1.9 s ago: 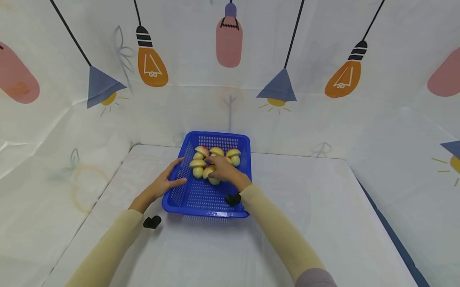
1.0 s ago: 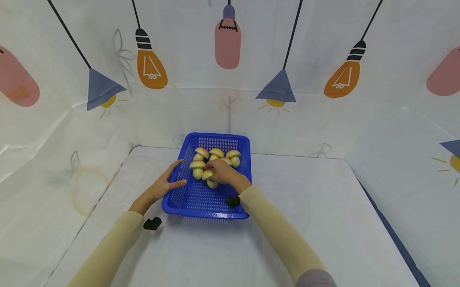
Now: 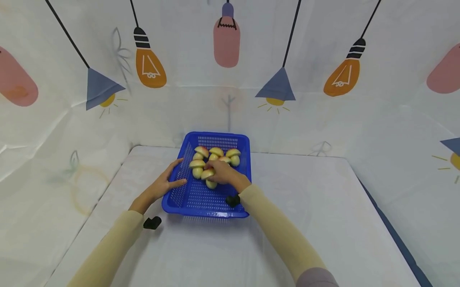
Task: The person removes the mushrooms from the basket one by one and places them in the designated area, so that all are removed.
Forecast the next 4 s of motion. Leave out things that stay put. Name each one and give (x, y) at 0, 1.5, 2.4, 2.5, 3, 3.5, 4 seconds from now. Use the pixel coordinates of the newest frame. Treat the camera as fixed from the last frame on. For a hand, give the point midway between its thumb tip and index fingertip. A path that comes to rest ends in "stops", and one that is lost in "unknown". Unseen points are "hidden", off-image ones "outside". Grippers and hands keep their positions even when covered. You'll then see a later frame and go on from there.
yellow toy mushroom with reddish cap: (210, 179) (237, 156) (263, 170) (265, 172) (266, 178) stops
right hand: (206, 175) (239, 152) (265, 166) (266, 169) (268, 174) stops

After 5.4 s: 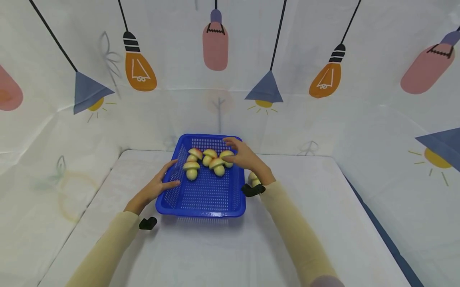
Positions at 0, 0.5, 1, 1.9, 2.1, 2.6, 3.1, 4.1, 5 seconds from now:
yellow toy mushroom with reddish cap: (191, 171) (191, 171) (191, 171) (190, 173) (189, 174) (190, 176) (191, 175) (190, 173) (203, 154)
right hand: (223, 150) (198, 156) (191, 159) (189, 169) (188, 170) (188, 171) (189, 171) (188, 168) (204, 149)

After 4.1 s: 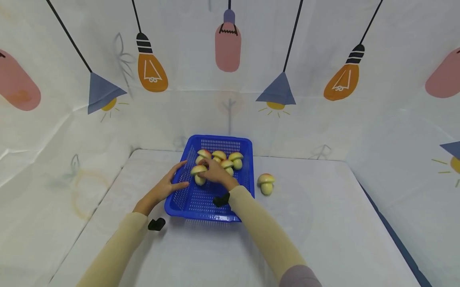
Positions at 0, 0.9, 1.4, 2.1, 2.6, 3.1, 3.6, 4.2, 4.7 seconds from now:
yellow toy mushroom with reddish cap: (199, 175) (213, 156) (237, 145) (273, 151) (284, 167) (285, 186) stops
right hand: (198, 169) (213, 151) (239, 140) (276, 148) (288, 163) (289, 180) stops

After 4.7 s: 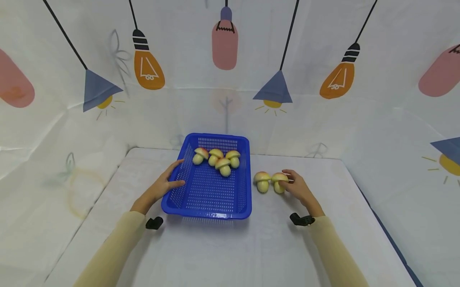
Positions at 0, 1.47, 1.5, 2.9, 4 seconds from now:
right hand: (282, 178) (287, 172) (287, 171) (234, 145) (216, 164)

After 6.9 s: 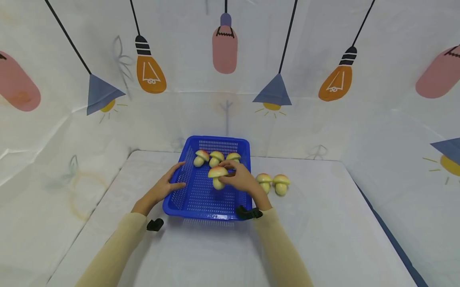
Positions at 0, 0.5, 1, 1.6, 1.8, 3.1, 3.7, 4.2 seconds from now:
yellow toy mushroom with reddish cap: (218, 177) (231, 172) (245, 170) (260, 175) (265, 176) (294, 184) (306, 187) (302, 188)
right hand: (218, 174) (233, 168) (249, 167) (264, 172) (269, 173) (302, 181) (312, 184) (308, 184)

